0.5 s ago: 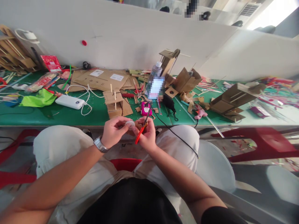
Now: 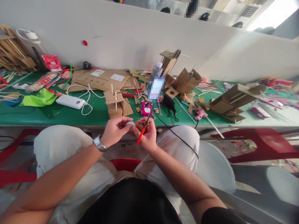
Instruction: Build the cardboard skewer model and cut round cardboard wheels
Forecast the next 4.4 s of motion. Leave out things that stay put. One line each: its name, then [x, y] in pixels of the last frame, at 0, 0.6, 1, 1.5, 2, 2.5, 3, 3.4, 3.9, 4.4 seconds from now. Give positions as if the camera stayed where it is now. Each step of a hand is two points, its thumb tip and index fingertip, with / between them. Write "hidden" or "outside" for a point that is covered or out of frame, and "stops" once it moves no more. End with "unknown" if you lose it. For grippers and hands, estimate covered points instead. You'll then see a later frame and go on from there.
red-handled scissors: [145, 125] [142, 123] [144, 123] [136, 125] [147, 120] [143, 122] stops
white bottle cap: [131, 125] [128, 124] [130, 124] [129, 133] [127, 121] [129, 124] [130, 129] [130, 130] stops
small brown cardboard piece: [138, 126] [135, 124] [136, 121] [131, 128] [130, 118] [131, 120] [131, 123] stops
left hand: [133, 126]/[132, 121] [130, 124]/[130, 123] [132, 122]/[130, 122] [132, 134]/[130, 134] [129, 123]/[127, 123] [132, 125]/[130, 124] [134, 129]/[131, 127] [134, 131]/[132, 130] stops
right hand: [132, 128]/[140, 121] [129, 129]/[138, 120] [129, 128]/[142, 122] [128, 136]/[135, 125] [137, 120]/[142, 118] [131, 124]/[141, 121] [130, 126]/[139, 121] [130, 126]/[137, 122] [131, 125]/[137, 122] [130, 127]/[136, 123]

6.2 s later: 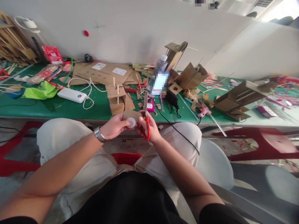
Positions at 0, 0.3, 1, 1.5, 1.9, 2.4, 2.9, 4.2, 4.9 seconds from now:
red-handled scissors: [146, 117] [141, 121] [135, 124] stops
white bottle cap: [131, 123] [124, 114] [123, 112] [124, 111] [124, 112] [122, 110] stops
small brown cardboard piece: [131, 116] [122, 107] [120, 105] [121, 106] [120, 106] [119, 104] stops
left hand: [134, 123]/[134, 117] [128, 114]/[125, 109] [127, 111]/[123, 107] [126, 112]/[124, 107] [127, 112]/[124, 108] [125, 111]/[122, 106] stops
right hand: [138, 116]/[138, 114] [132, 125]/[134, 120] [126, 132]/[129, 126] [129, 128]/[130, 128] [126, 130]/[130, 128] [127, 137]/[127, 125] [130, 126]/[127, 118] [134, 128]/[127, 123] [133, 129]/[126, 124]

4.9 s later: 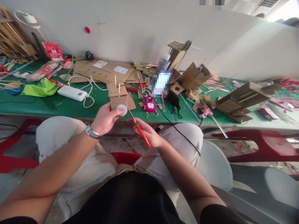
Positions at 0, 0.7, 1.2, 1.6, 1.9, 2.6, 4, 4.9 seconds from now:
red-handled scissors: [136, 124] [136, 124] [137, 125] [138, 126] [140, 126] [139, 128] [137, 131] [136, 130]
white bottle cap: [122, 110] [121, 110] [123, 113] [123, 115] [123, 115] [122, 117] [120, 123] [121, 123]
small brown cardboard piece: [119, 103] [118, 104] [119, 105] [120, 106] [120, 106] [121, 108] [120, 115] [122, 115]
left hand: [126, 111]/[123, 103] [125, 110]/[122, 103] [126, 113]/[125, 104] [125, 114]/[125, 105] [125, 115]/[120, 96] [125, 118]/[125, 99] [123, 125]/[128, 106] [124, 124]/[130, 108]
right hand: [135, 129]/[127, 123] [134, 128]/[128, 124] [135, 128]/[128, 126] [135, 130]/[129, 126] [136, 130]/[130, 127] [135, 132]/[131, 130] [133, 136]/[134, 136] [132, 135]/[135, 137]

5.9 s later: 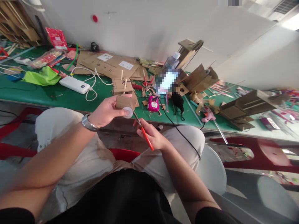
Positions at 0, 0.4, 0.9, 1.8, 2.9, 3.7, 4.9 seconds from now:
red-handled scissors: [141, 126] [142, 127] [142, 129] [141, 133] [154, 121] [154, 122] [156, 119]
white bottle cap: [128, 113] [128, 114] [128, 118] [127, 126] [126, 116] [137, 124] [137, 120]
small brown cardboard piece: [126, 103] [127, 105] [128, 110] [129, 118] [126, 107] [138, 117] [143, 116]
left hand: [131, 113]/[131, 96] [131, 114]/[132, 97] [132, 119]/[135, 102] [128, 129]/[138, 112] [129, 116]/[130, 96] [139, 124]/[141, 111] [138, 120]/[134, 122]
right hand: [136, 130]/[134, 128] [137, 130]/[137, 130] [136, 133]/[139, 134] [134, 142]/[140, 139] [150, 127]/[148, 126] [138, 125]/[149, 120] [138, 122]/[151, 117]

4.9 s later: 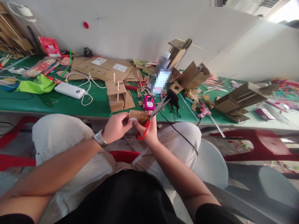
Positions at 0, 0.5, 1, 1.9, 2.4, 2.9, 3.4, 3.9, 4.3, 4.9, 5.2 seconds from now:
red-handled scissors: [150, 118] [152, 119] [151, 119] [153, 118] [149, 120] [150, 119] [152, 118] [151, 118] [135, 124] [130, 124] [131, 122]
white bottle cap: [133, 121] [140, 119] [139, 119] [138, 119] [134, 122] [133, 120] [131, 117] [125, 108] [116, 102] [111, 99] [112, 99]
small brown cardboard piece: [138, 116] [142, 113] [141, 113] [141, 115] [137, 117] [137, 116] [135, 115] [128, 102] [120, 95] [113, 90] [114, 91]
left hand: [133, 121]/[130, 123] [138, 124]/[138, 121] [138, 123]/[138, 121] [138, 122]/[137, 123] [137, 122]/[131, 126] [135, 121]/[132, 122] [132, 118]/[132, 118] [127, 110]/[125, 109] [121, 104]/[118, 104] [116, 100]/[112, 100] [117, 100]/[113, 101]
right hand: [133, 122]/[146, 117] [139, 118]/[143, 114] [139, 118]/[140, 115] [138, 119]/[148, 115] [134, 121]/[146, 117] [135, 119]/[146, 116] [139, 116]/[145, 115] [145, 114]/[142, 116] [123, 133]/[129, 126] [126, 131]/[125, 121] [127, 130]/[125, 122]

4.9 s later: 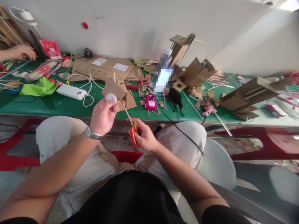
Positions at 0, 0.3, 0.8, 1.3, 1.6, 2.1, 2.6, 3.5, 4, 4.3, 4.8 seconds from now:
red-handled scissors: [132, 124] [133, 123] [135, 124] [138, 123] [140, 123] [142, 123] [140, 124] [139, 125] [137, 124] [138, 124] [139, 124]
white bottle cap: [111, 100] [112, 100] [123, 108] [124, 109] [124, 110] [125, 110] [125, 110] [130, 114] [129, 113] [129, 114] [132, 115]
small brown cardboard piece: [114, 91] [115, 91] [125, 100] [127, 101] [128, 103] [129, 103] [129, 103] [134, 107] [133, 107] [134, 108] [136, 110]
left hand: [116, 100]/[113, 101] [117, 101]/[114, 102] [126, 108]/[122, 109] [126, 109]/[124, 110] [126, 110]/[125, 112] [127, 111]/[124, 113] [127, 111]/[125, 114] [132, 114]/[126, 118] [132, 113]/[126, 117] [132, 115]/[127, 118] [135, 116]/[130, 119]
right hand: [128, 132]/[127, 122] [129, 131]/[127, 123] [132, 128]/[127, 120] [134, 128]/[128, 119] [137, 128]/[131, 117] [137, 128]/[131, 117] [136, 128]/[129, 119] [135, 128]/[132, 125] [129, 128]/[129, 122] [129, 128]/[130, 124] [127, 125]/[132, 126]

